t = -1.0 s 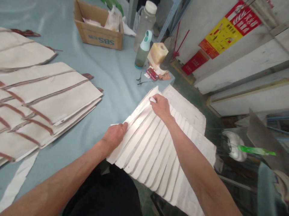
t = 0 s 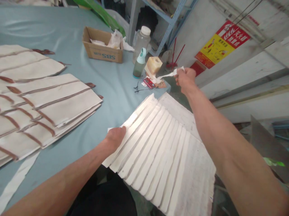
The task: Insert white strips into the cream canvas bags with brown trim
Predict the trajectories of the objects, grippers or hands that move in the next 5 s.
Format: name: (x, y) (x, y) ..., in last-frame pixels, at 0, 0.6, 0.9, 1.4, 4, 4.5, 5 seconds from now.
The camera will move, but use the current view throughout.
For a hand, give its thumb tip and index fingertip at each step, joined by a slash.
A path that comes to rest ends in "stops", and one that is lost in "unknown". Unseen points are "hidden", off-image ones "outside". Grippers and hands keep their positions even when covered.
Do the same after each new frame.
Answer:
white strip: (171, 74) (137, 129) (64, 193) hidden hidden hidden hidden
left hand: (124, 138)/(123, 133) (105, 154)/(104, 152) outside/(101, 206) unknown
right hand: (178, 69)/(176, 73) (141, 120)/(146, 132) (37, 208)/(66, 196) unknown

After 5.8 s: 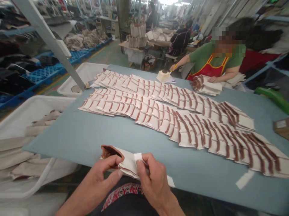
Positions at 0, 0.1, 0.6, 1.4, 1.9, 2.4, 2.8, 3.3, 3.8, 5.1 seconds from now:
white strip: (139, 158) (135, 158) (126, 159) (136, 166) (136, 158) (134, 140) (118, 142) (119, 160) (128, 158) (135, 156)
cream canvas bag with brown trim: (124, 163) (121, 164) (109, 163) (117, 170) (120, 169) (118, 165) (116, 161) (112, 170) (113, 169) (118, 160)
left hand: (124, 168)/(127, 170) (122, 169)/(125, 174) (114, 168)/(118, 180) (123, 173)/(122, 187) (122, 157)/(118, 171) (117, 139)/(114, 154) (115, 140)/(120, 152) (114, 147)/(118, 164) (117, 148)/(111, 165) (121, 156)/(124, 164)
right hand: (140, 159)/(138, 166) (134, 160)/(133, 167) (111, 167)/(124, 163) (125, 170)/(130, 167) (126, 158)/(129, 153) (124, 140)/(128, 141) (120, 137)/(122, 144) (122, 156)/(120, 161) (123, 152)/(123, 158) (125, 151)/(128, 156)

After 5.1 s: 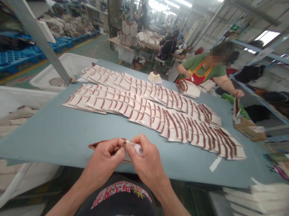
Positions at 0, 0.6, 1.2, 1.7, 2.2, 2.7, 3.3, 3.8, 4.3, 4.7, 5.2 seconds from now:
white strip: (136, 148) (128, 143) (129, 169) (134, 184) (133, 184) (131, 182) (128, 179) (121, 177) (124, 190) (138, 198) (123, 214)
cream canvas bag with brown trim: (121, 152) (112, 148) (120, 164) (130, 171) (128, 174) (128, 171) (125, 168) (120, 165) (120, 161) (125, 169) (119, 196)
left hand: (125, 148)/(127, 156) (118, 146)/(123, 150) (121, 144)/(118, 153) (119, 152)/(122, 157) (121, 156)/(137, 156) (121, 156)/(125, 163) (129, 156)/(117, 169) (125, 156)/(110, 164) (122, 180)/(97, 179) unknown
right hand: (127, 144)/(130, 148) (123, 141)/(128, 146) (126, 140)/(133, 148) (125, 151)/(137, 153) (133, 157)/(134, 156) (133, 155)/(135, 162) (134, 157)/(131, 162) (119, 148)/(133, 159) (121, 175)/(126, 186) (133, 189)/(132, 195) (115, 185)/(134, 190)

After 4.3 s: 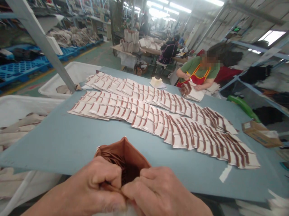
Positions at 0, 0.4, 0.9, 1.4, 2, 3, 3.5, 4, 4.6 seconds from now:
white strip: (129, 211) outside outside outside (159, 213) hidden hidden hidden hidden
cream canvas bag with brown trim: (123, 177) (129, 185) outside outside outside outside (153, 211) (144, 199) (143, 194)
right hand: (125, 194)/(130, 206) (138, 210)/outside (119, 205)/(139, 211) (152, 190)/(159, 206) (137, 170)/(135, 169) outside/(151, 189) (144, 178)/(149, 180) (138, 171)/(140, 172) (143, 164)/(141, 171)

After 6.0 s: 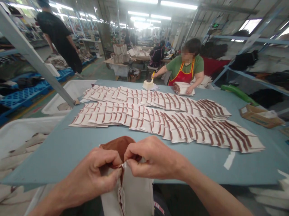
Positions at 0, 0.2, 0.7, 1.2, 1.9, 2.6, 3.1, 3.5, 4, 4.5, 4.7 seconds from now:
cream canvas bag with brown trim: (128, 186) (129, 185) (129, 182) (125, 178) (124, 169) (124, 174) (124, 181) (121, 185) (120, 183) (117, 177) (112, 182)
left hand: (114, 167)/(109, 177) (115, 160)/(113, 169) (119, 152)/(115, 159) (116, 151)/(118, 158) (114, 144)/(111, 154) (114, 148)/(114, 160) (111, 157)/(123, 160) (113, 158)/(116, 164) (118, 162)/(114, 172) (107, 143)/(106, 166) (115, 156)/(106, 169)
right hand: (131, 160)/(130, 167) (130, 155)/(130, 161) (127, 151)/(128, 155) (125, 154)/(124, 154) (122, 149)/(124, 152) (125, 153)/(125, 154) (122, 157)/(126, 160) (125, 163)/(124, 167) (119, 167)/(126, 168) (133, 146)/(139, 152) (127, 146)/(136, 152)

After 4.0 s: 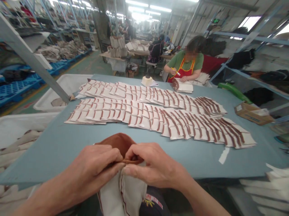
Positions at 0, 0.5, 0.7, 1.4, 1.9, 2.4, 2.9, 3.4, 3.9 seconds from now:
cream canvas bag with brown trim: (122, 183) (119, 178) (114, 183) (113, 185) (120, 186) (119, 189) (119, 187) (121, 180) (123, 174)
left hand: (119, 161)/(115, 171) (108, 142)/(107, 166) (117, 156)/(107, 169) (114, 158)/(111, 163) (116, 161)/(111, 171) (118, 165)/(110, 177) (119, 162)/(113, 175) (117, 148)/(114, 159) (117, 151)/(127, 152)
right hand: (120, 166)/(128, 167) (135, 145)/(140, 150) (128, 144)/(136, 150) (129, 144)/(133, 148) (121, 159)/(123, 162) (125, 157)/(125, 167) (127, 157)/(127, 163) (126, 153)/(127, 153) (127, 149)/(133, 149)

